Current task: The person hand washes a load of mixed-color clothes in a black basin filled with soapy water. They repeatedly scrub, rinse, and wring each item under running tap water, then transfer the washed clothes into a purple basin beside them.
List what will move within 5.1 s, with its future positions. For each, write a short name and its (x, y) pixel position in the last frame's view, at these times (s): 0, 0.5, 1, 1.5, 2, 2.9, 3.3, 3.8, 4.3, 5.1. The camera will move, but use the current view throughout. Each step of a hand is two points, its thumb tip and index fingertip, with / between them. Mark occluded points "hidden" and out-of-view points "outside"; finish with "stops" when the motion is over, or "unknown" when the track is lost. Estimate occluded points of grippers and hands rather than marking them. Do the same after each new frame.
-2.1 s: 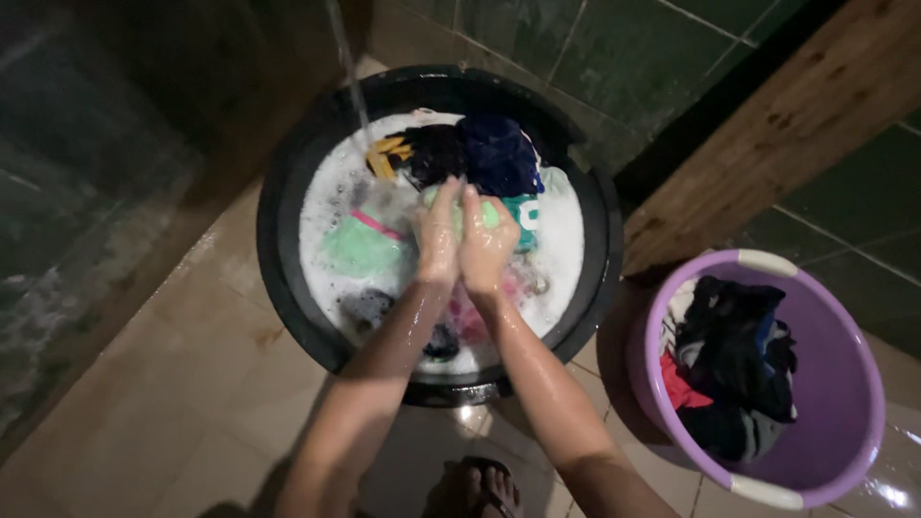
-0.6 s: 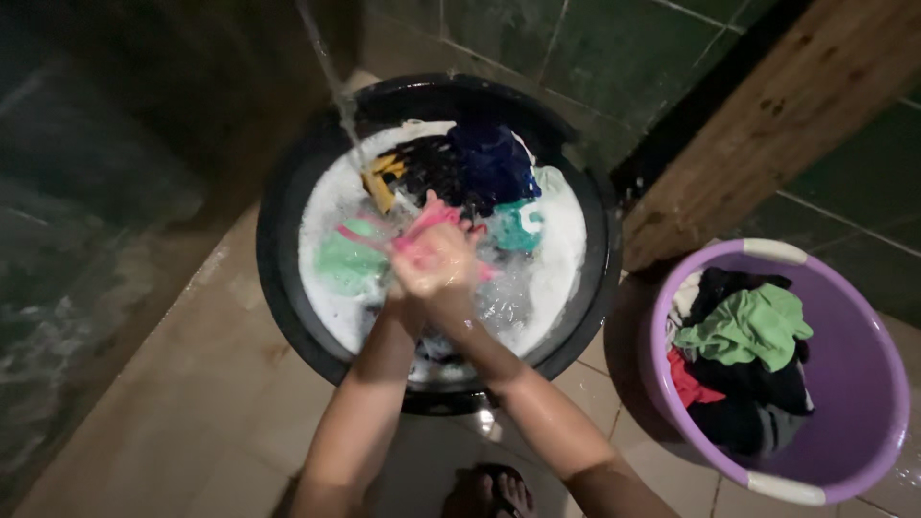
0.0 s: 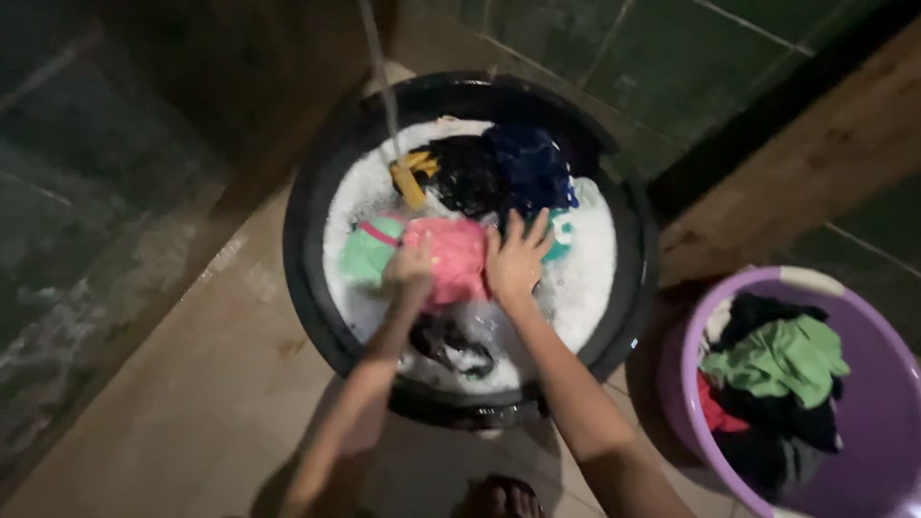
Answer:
pink garment: (448, 259) (448, 257) (494, 210) (510, 222) (662, 258) (847, 411) stops
mint green garment with pink trim: (370, 252) (370, 252) (370, 252) (370, 252) (370, 252) (444, 236) (447, 261) (437, 254) (453, 227) (452, 251)
left hand: (426, 235)/(427, 231) (443, 265)/(439, 260) (479, 180)/(479, 171) (491, 199)/(492, 219) (472, 261)/(457, 261) (414, 179)/(447, 196) (436, 237)/(440, 248) (432, 243)/(419, 240) (455, 185)/(445, 188) (438, 212)/(424, 208)
right hand: (484, 236)/(498, 228) (444, 268)/(454, 248) (502, 208)/(482, 203) (506, 216)/(509, 227) (728, 249)/(714, 246) (488, 217)/(475, 204) (463, 220)/(462, 229) (440, 256)/(454, 217) (476, 194)/(461, 212) (463, 210)/(473, 208)

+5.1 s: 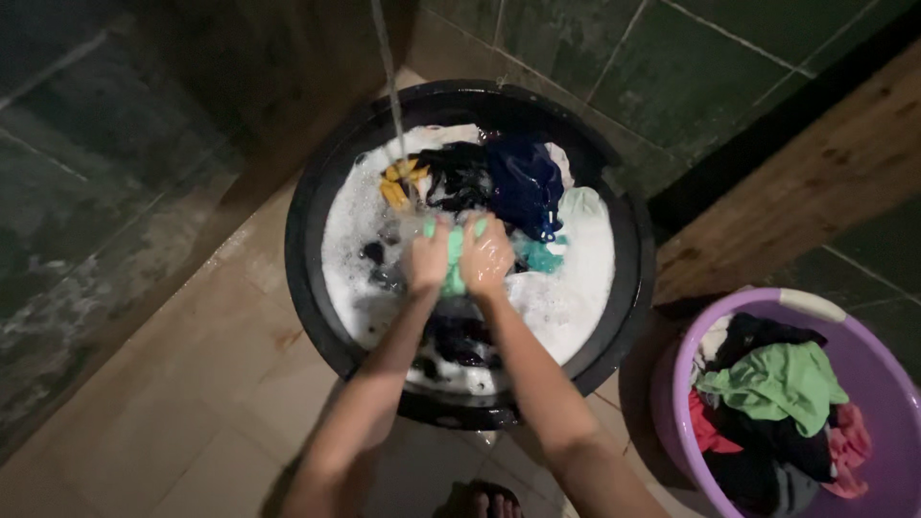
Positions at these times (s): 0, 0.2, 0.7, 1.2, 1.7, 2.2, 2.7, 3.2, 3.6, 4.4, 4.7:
mint green garment with pink trim: (453, 259) (438, 258) (464, 238) (496, 227) (648, 273) (774, 398) stops
black garment with green and blue print: (460, 341) (460, 341) (460, 341) (460, 341) (460, 341) (479, 350) (493, 260) (452, 228) (446, 272) (424, 261) (452, 241)
left hand: (440, 219)/(427, 215) (432, 244)/(406, 227) (463, 179)/(472, 177) (462, 190)/(472, 198) (540, 286)/(526, 260) (504, 317)/(494, 306) (431, 176)/(419, 173) (433, 247)/(426, 222) (441, 266)/(430, 268) (415, 232)/(443, 231) (448, 222)/(462, 231)
right hand: (465, 219)/(475, 217) (442, 249)/(458, 230) (488, 212)/(465, 216) (482, 222)/(492, 215) (710, 272)/(695, 264) (647, 320)/(655, 292) (566, 265)/(571, 260) (454, 250)/(472, 214) (450, 253)/(456, 223) (407, 269)/(414, 256) (458, 242)/(463, 243)

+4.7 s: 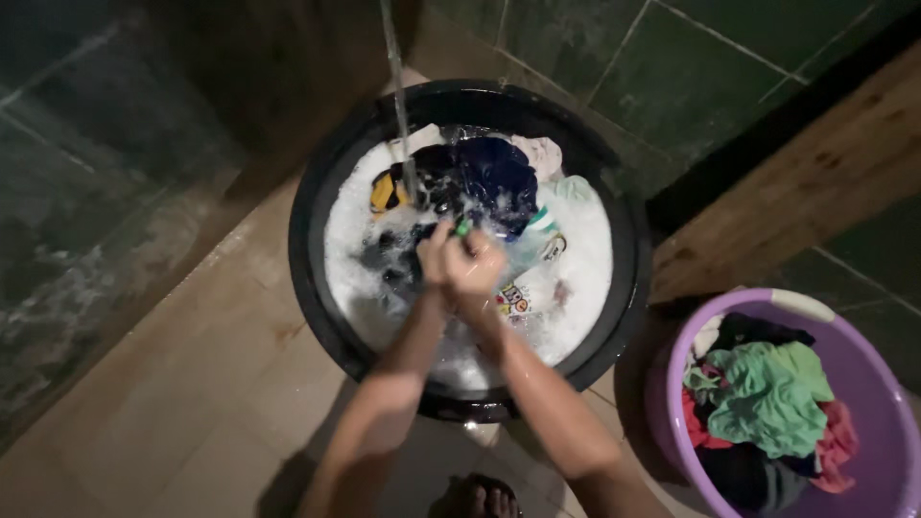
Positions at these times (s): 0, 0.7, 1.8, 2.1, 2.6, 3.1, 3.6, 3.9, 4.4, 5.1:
black garment with green and blue print: (452, 242) (455, 293) (462, 275) (450, 269) (473, 264) (528, 221) (454, 289) (454, 323) (438, 286) (505, 239)
left hand: (448, 224)/(461, 233) (445, 272)/(439, 258) (410, 249)/(394, 221) (434, 293)/(439, 261) (423, 296)/(428, 273) (449, 166)/(463, 79) (454, 304)/(455, 246) (458, 312)/(443, 261) (457, 283)/(407, 206) (466, 195)/(492, 194)
right hand: (458, 243)/(463, 244) (447, 261)/(457, 243) (494, 302)/(502, 243) (458, 295)/(460, 242) (502, 279)/(498, 240) (688, 192)/(701, 129) (460, 286)/(457, 254) (446, 264)/(444, 248) (453, 230)/(453, 220) (549, 239)/(537, 202)

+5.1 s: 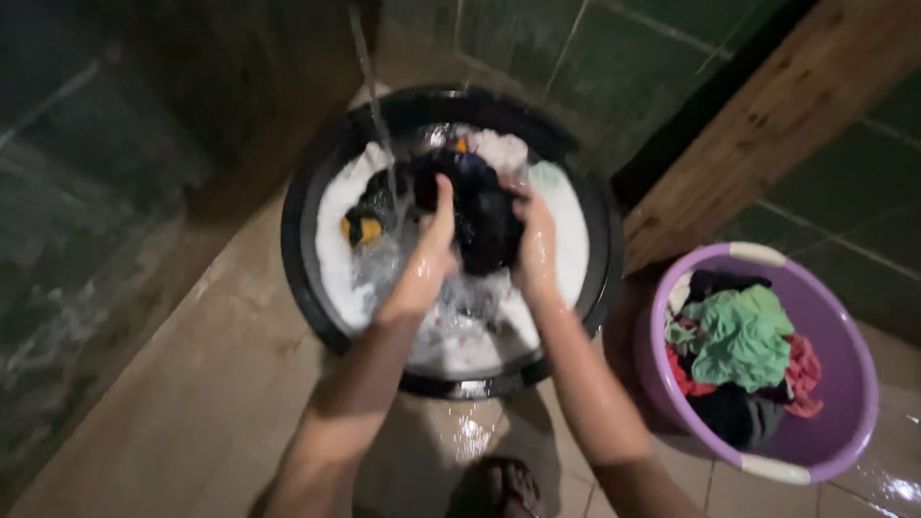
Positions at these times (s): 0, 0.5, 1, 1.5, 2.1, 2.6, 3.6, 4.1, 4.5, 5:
black garment with green and blue print: (482, 219) (511, 193) (505, 219) (752, 302) (687, 295) stops
white printed garment: (480, 322) (480, 322) (480, 322) (478, 324) (459, 304) (463, 248) (459, 223) (451, 301) (427, 299) (553, 205)
left hand: (441, 185)/(465, 183) (502, 174)/(500, 167) (492, 208)/(510, 213) (457, 332)/(448, 323) (476, 271)/(483, 236) (397, 257)/(416, 244) (448, 251)/(457, 201) (442, 291)/(439, 286) (443, 300)/(423, 243) (467, 258)/(469, 222)
right hand: (520, 208)/(505, 178) (535, 180)/(525, 176) (498, 219)/(508, 219) (753, 264)/(837, 259) (480, 300)/(471, 299) (541, 260)/(529, 243) (499, 246)/(493, 206) (448, 289)/(445, 276) (445, 263)/(448, 261) (654, 138)/(634, 144)

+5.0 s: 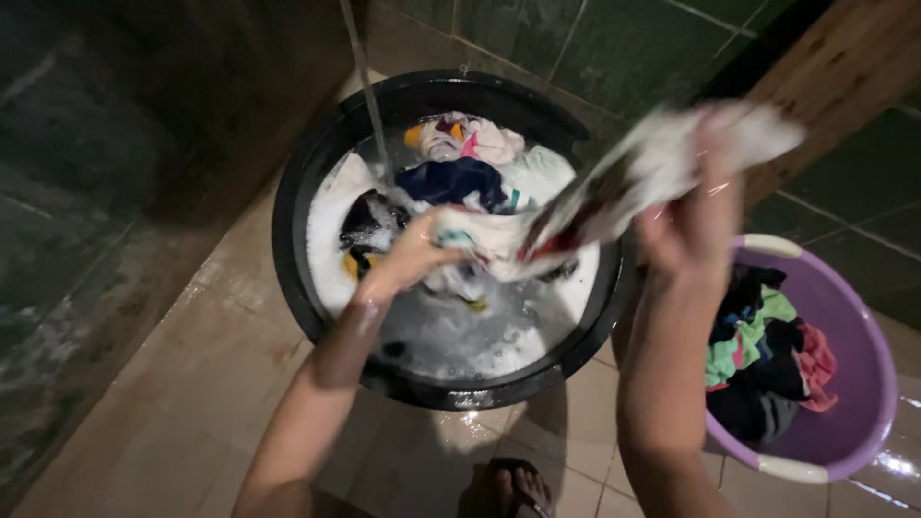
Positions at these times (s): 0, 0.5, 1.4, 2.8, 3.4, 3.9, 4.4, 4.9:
white printed garment: (583, 213) (472, 216) (498, 222) (763, 380) stops
plain black garment: hidden hidden hidden (484, 272) (502, 282) (576, 245) (480, 256) (470, 285)
left hand: (476, 255)/(477, 216) (454, 194)/(456, 167) (450, 183)/(467, 199) (472, 292)/(465, 264) (478, 297)/(462, 237) (520, 209)/(502, 189) (424, 251)/(412, 218) (444, 278)/(417, 266)
right hand: (688, 130)/(665, 136) (507, 216)/(482, 218) (543, 181)/(521, 185) (510, 306)/(503, 299) (514, 257)/(511, 245) (691, 173)/(704, 158) (456, 281)/(454, 254) (458, 274)/(463, 266)

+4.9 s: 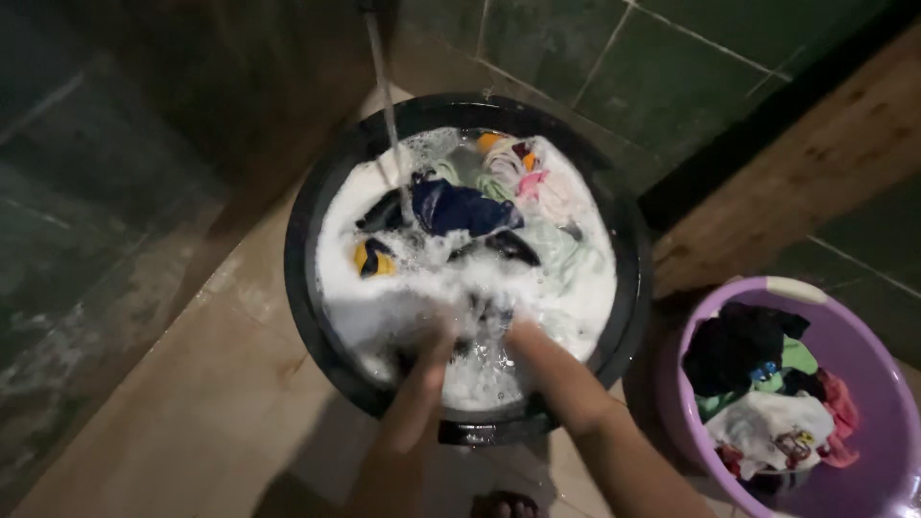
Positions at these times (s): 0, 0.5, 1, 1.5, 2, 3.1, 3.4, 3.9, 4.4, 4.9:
plain black garment: (482, 317) (496, 292) (472, 333) (476, 332) (472, 312) (551, 245) (603, 216) (458, 300) (456, 342) (504, 267)
left hand: (456, 308)/(429, 293) (544, 240)/(521, 177) (473, 271)/(482, 267) (489, 262)/(491, 254) (437, 314)/(422, 287) (453, 259)/(442, 166) (571, 206)/(544, 37) (452, 287)/(454, 256) (454, 308)/(438, 271) (461, 275)/(441, 242)
right hand: (472, 306)/(476, 297) (501, 302)/(495, 300) (529, 347)/(517, 326) (511, 360)/(496, 327) (515, 306)/(513, 270) (663, 264)/(661, 178) (687, 303)/(752, 56) (465, 283)/(466, 270) (448, 279)/(453, 278) (590, 241)/(579, 219)

